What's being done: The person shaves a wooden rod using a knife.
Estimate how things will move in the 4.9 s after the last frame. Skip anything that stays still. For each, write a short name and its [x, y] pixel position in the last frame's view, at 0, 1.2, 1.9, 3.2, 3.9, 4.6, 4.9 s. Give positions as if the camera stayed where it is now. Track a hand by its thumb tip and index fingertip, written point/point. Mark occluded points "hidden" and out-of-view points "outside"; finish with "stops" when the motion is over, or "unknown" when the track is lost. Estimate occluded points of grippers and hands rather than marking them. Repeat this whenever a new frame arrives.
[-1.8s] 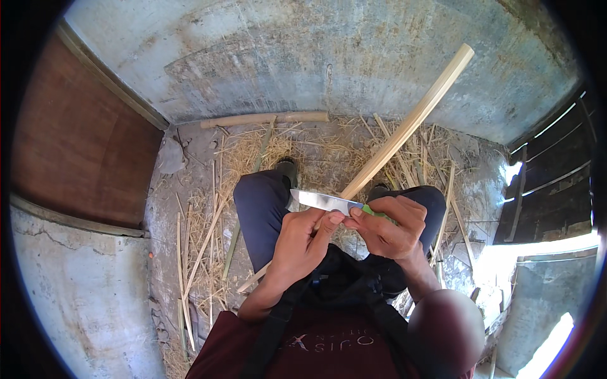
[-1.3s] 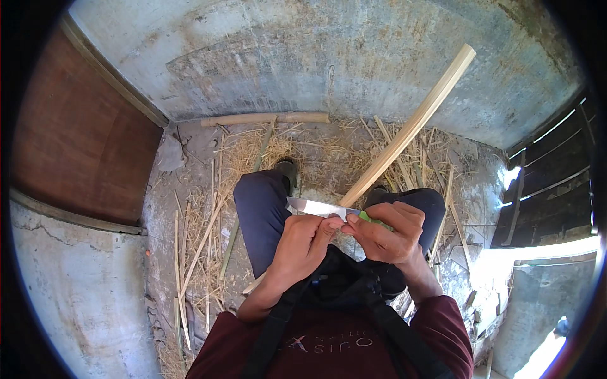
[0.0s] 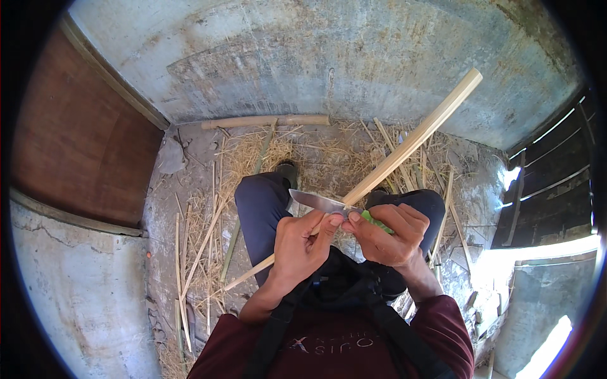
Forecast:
long pale wooden rod: [364, 187] [357, 193] [342, 201] [350, 173] [351, 178] [355, 184] [356, 185]
knife with green handle: [343, 209] [370, 186] [431, 175] [333, 204] [329, 214] [338, 211] [346, 200]
left hand: [338, 216]/[334, 225] [339, 224]/[324, 233] [316, 231]/[309, 243] [325, 220]/[333, 231] [330, 218]/[336, 232] [333, 219]/[328, 231] [333, 221]/[331, 227]
right hand: [346, 223]/[351, 218] [370, 206]/[381, 202] [427, 161]/[432, 164] [338, 222]/[347, 208] [333, 232]/[345, 218] [338, 227]/[351, 215] [349, 216]/[362, 207]

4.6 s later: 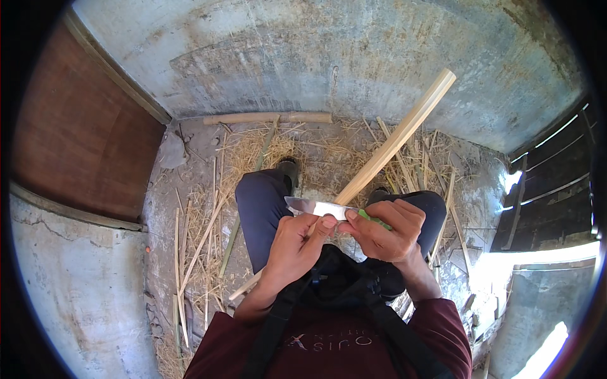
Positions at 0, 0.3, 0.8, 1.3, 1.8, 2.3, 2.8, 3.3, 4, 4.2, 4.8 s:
long pale wooden rod: [358, 184] [358, 185] [360, 195] [350, 200] [344, 202] [347, 207] [316, 204] [329, 194] [346, 180] [346, 181] [349, 184]
knife with green handle: [340, 211] [348, 201] [350, 208] [361, 198] [366, 190] [359, 191] [466, 124] [370, 173] [328, 212] [328, 213] [342, 201]
left hand: [334, 219]/[329, 231] [335, 221]/[331, 227] [335, 228]/[332, 232] [328, 228]/[326, 233] [322, 225]/[320, 240] [329, 232]/[325, 242] [296, 234]/[293, 250] [309, 226]/[307, 247] [321, 222]/[329, 231] [324, 222]/[329, 238] [329, 219]/[333, 216]
right hand: [339, 228]/[353, 216] [350, 217]/[363, 208] [351, 221]/[363, 212] [361, 209]/[374, 201] [369, 203]/[381, 195] [359, 205]/[375, 199] [469, 130]/[471, 143] [371, 195]/[385, 186] [335, 226]/[343, 222] [335, 230]/[341, 223] [349, 217]/[355, 209]

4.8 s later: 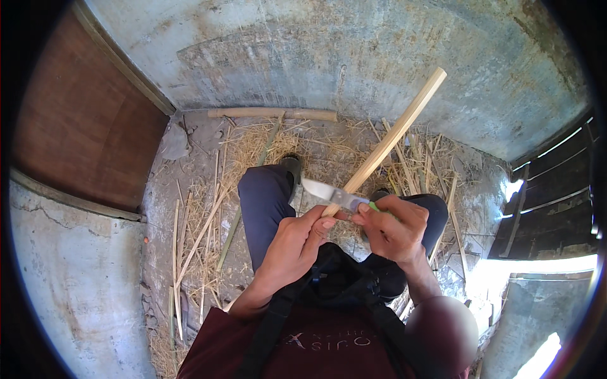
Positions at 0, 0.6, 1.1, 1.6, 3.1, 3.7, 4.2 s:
long pale wooden rod: [356, 183] [361, 192] [361, 191] [343, 197] [326, 199] [335, 201] [334, 205]
knife with green handle: [347, 200] [343, 211] [352, 204] [372, 177] [400, 141] [400, 132] [393, 129]
left hand: [333, 217]/[338, 215] [336, 228]/[334, 222] [333, 227]/[330, 223] [320, 228]/[318, 230] [303, 235]/[304, 242] [307, 237]/[308, 247] [308, 239]/[309, 247]
right hand: [354, 217]/[360, 208] [347, 224]/[353, 215] [355, 216]/[364, 210] [376, 194]/[386, 186] [406, 150]/[414, 151] [400, 147]/[408, 144] [399, 142]/[407, 142]

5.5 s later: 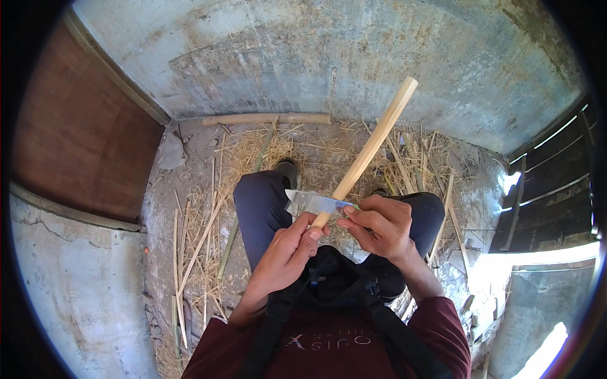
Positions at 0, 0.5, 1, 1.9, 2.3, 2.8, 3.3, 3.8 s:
long pale wooden rod: [344, 188] [341, 186] [334, 181] [348, 191] [350, 193] [351, 195] [340, 206] [340, 215]
knife with green handle: [332, 206] [319, 224] [336, 198] [321, 225] [337, 210] [340, 210] [373, 180] [365, 178]
left hand: [318, 227]/[324, 233] [324, 233]/[325, 237] [327, 232]/[330, 222] [330, 238]/[332, 241] [329, 240]/[333, 242] [328, 242]/[328, 244] [321, 249]/[318, 254] [319, 257]/[315, 260]
right hand: [339, 222]/[347, 212] [328, 238]/[331, 227] [340, 215]/[354, 207] [332, 236]/[337, 226] [341, 225]/[351, 214] [340, 227]/[350, 217] [370, 199]/[385, 192] [379, 184]/[388, 184]

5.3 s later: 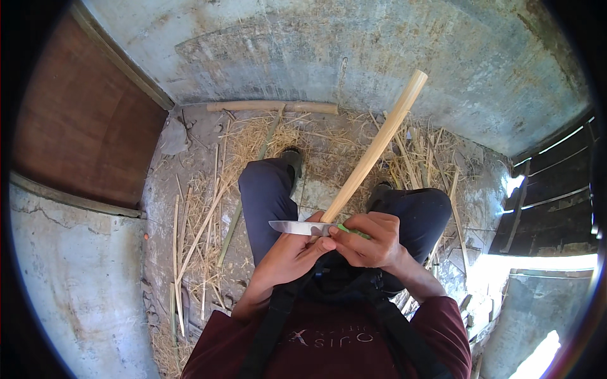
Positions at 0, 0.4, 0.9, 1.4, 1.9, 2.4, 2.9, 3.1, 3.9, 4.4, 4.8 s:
long pale wooden rod: [352, 185] [357, 185] [358, 191] [351, 200] [349, 206] [346, 205] [342, 204] [342, 204] [334, 213] [319, 197] [335, 200]
knife with green handle: [321, 229] [339, 213] [350, 206] [369, 190] [384, 177] [392, 164] [392, 159] [391, 158] [468, 114] [406, 149] [349, 189]
left hand: [333, 239]/[335, 228] [330, 232]/[329, 238] [329, 235]/[328, 241] [326, 240]/[322, 246] [324, 243]/[319, 250] [322, 243]/[317, 251] [320, 240]/[315, 246] [320, 240]/[316, 245] [305, 249]/[301, 260] [302, 232]/[296, 253] [310, 238]/[303, 258]
right hand: [329, 240]/[334, 231] [340, 227]/[353, 217] [354, 220]/[366, 211] [369, 204]/[381, 198] [379, 192]/[394, 188] [391, 177]/[404, 172] [394, 173]/[408, 174] [393, 172]/[407, 169] [458, 125]/[462, 133] [407, 164]/[417, 164] [355, 206]/[367, 194]

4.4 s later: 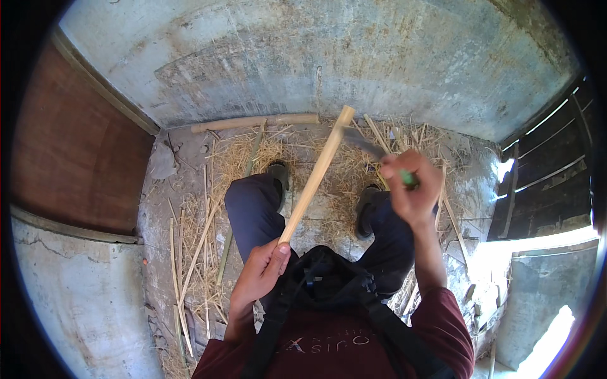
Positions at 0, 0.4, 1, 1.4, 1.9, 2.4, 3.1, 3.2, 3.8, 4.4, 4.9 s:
long pale wooden rod: [300, 208] [316, 210] [321, 210] [327, 214] [327, 217] [327, 220] [329, 217] [314, 215] [330, 201] [331, 192] [332, 192]
knife with green handle: [377, 153] [324, 198] [324, 200] [357, 171] [367, 167] [382, 150] [417, 110] [412, 110] [328, 199] [326, 209] [332, 199]
left hand: [286, 244]/[284, 265] [294, 250]/[291, 269] [299, 249]/[293, 270] [301, 255]/[295, 273] unknown
right hand: [379, 168]/[390, 166] [332, 214]/[342, 202] [335, 212]/[346, 201] [357, 187]/[369, 179] [370, 179]/[381, 177] [374, 169]/[390, 168] [414, 122]/[419, 126] [412, 126]/[417, 128] [336, 213]/[346, 205] [331, 223]/[340, 214] [336, 217]/[346, 209]

